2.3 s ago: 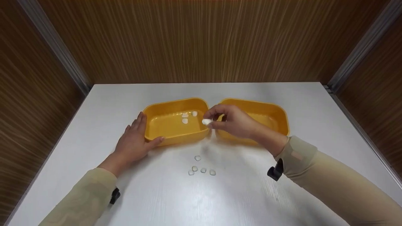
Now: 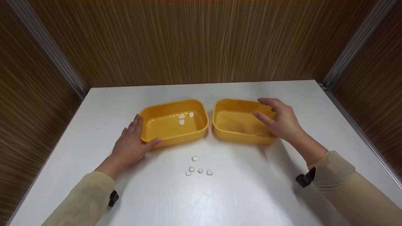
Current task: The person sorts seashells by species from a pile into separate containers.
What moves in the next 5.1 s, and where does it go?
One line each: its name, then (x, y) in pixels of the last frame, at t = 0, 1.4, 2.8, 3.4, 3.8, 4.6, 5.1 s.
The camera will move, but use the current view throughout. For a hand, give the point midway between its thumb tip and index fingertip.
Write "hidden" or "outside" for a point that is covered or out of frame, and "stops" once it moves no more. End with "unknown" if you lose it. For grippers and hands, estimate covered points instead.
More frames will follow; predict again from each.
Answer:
left hand: (153, 126) (155, 123) (199, 155) stops

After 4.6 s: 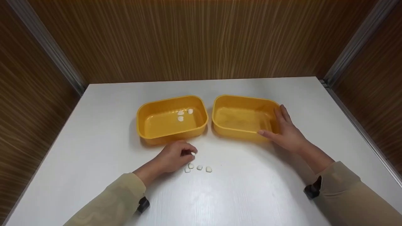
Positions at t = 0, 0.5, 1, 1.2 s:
small white and brown seashell: (193, 154) (193, 153) (195, 150) (200, 140)
left hand: (199, 154) (198, 153) (201, 149) (207, 140)

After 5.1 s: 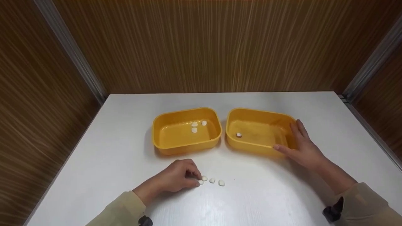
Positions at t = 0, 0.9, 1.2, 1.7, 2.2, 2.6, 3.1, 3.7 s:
small white and brown seashell: (200, 182) (200, 176) (201, 175) (200, 174) (199, 174) (197, 171) (202, 159) (221, 135)
left hand: (203, 181) (204, 175) (203, 174) (203, 173) (204, 175) (203, 171) (207, 160) (225, 136)

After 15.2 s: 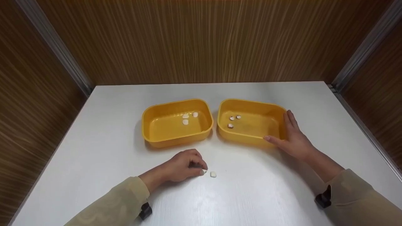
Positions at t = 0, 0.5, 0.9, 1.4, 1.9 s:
small white and brown seashell: (205, 171) (206, 168) (204, 167) (206, 157) (222, 127)
left hand: (208, 170) (209, 165) (208, 167) (211, 156) (226, 128)

